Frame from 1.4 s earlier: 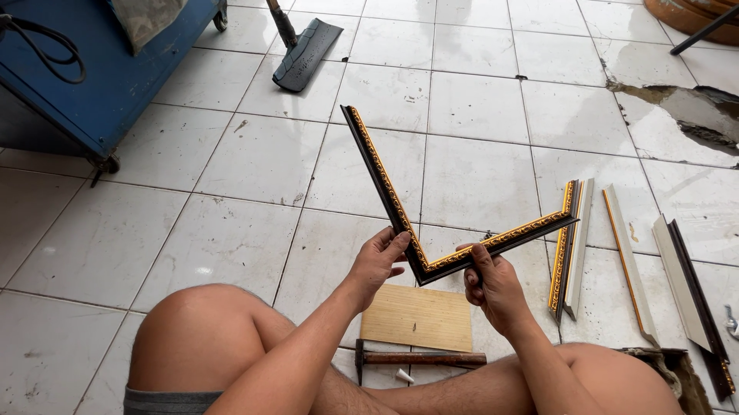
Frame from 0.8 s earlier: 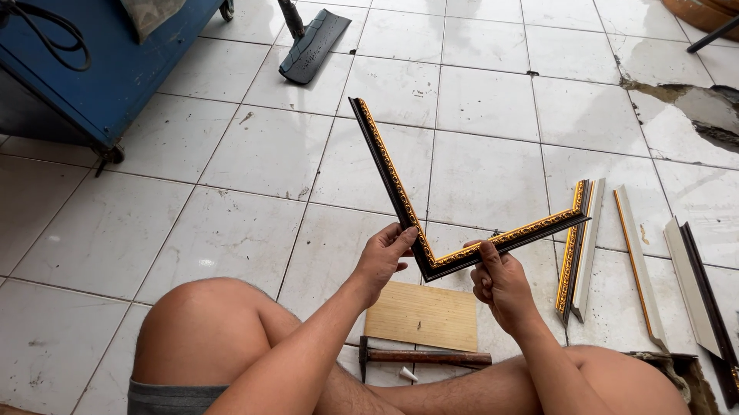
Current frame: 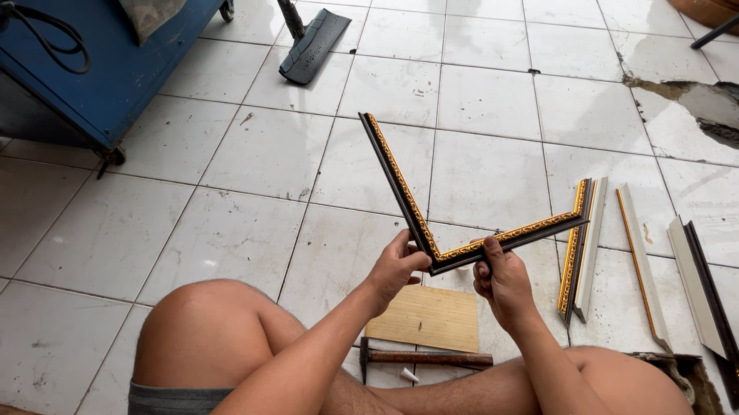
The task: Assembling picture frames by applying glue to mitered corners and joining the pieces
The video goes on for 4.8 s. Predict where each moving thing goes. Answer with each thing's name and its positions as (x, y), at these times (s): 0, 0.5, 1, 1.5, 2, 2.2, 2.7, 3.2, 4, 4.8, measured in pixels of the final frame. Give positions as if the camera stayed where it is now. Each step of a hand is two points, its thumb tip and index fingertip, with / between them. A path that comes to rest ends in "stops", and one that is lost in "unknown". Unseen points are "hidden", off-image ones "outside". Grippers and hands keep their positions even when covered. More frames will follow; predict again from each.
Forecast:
L-shaped black and gold frame section: (436, 264) (434, 265) (435, 265) (430, 265) (427, 264) (423, 266) (416, 267) (433, 264) (438, 266) (431, 254)
left hand: (430, 263)/(430, 241) (426, 271)/(428, 242) (424, 273)/(427, 244) (422, 271)/(423, 243) (431, 273)/(420, 250) (434, 272)/(415, 252) (414, 225)/(413, 247) (429, 243)/(433, 250) (421, 256)/(424, 288) (436, 260)/(432, 248)
right hand: (492, 237)/(474, 246) (488, 239)/(470, 248) (488, 239)/(470, 247) (483, 242)/(467, 249) (477, 244)/(461, 251) (472, 247)/(456, 253) (473, 244)/(455, 252) (492, 237)/(481, 257) (492, 236)/(474, 243) (441, 260)/(439, 237)

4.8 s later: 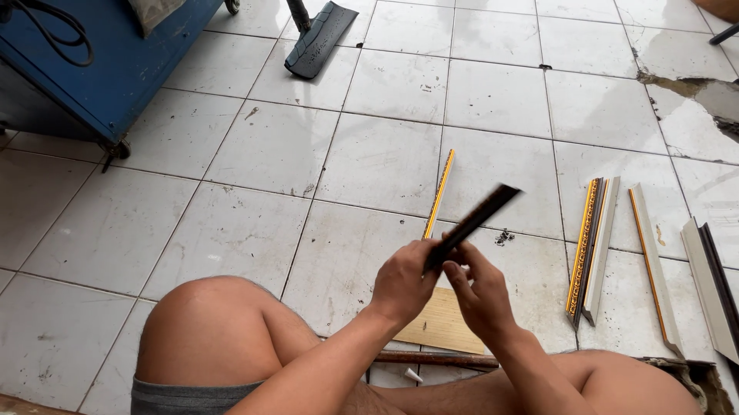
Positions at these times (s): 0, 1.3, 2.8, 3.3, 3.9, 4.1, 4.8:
L-shaped black and gold frame section: (436, 254) (411, 259) (419, 264) (425, 264) (437, 268) stops
small white glue bottle: hidden (441, 268) (494, 272) stops
left hand: (442, 260)/(438, 247) (397, 244)/(372, 238) (398, 249)/(380, 246) (403, 249)/(383, 246) (414, 250)/(398, 245) (415, 252)/(402, 248) (411, 255)/(398, 253)
right hand: (447, 260)/(445, 236) (430, 277)/(433, 273) (433, 308)/(428, 306) (484, 261)/(460, 294) (441, 260)/(439, 285) (432, 262)/(439, 283) (456, 252)/(445, 292)

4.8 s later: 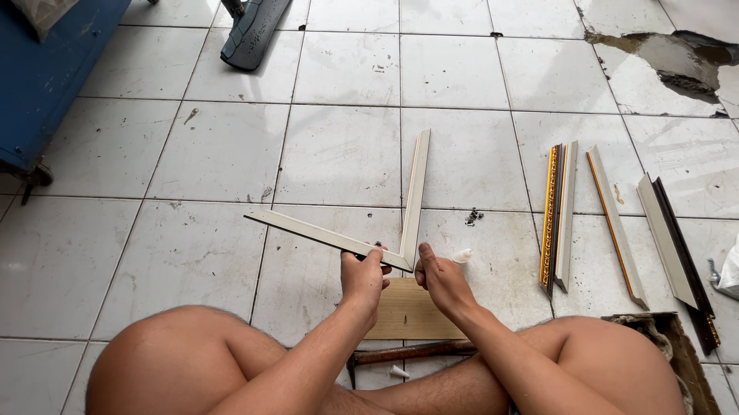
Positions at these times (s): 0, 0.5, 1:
right hand: (422, 244)/(416, 285) (416, 251)/(413, 262) (414, 264)/(413, 256)

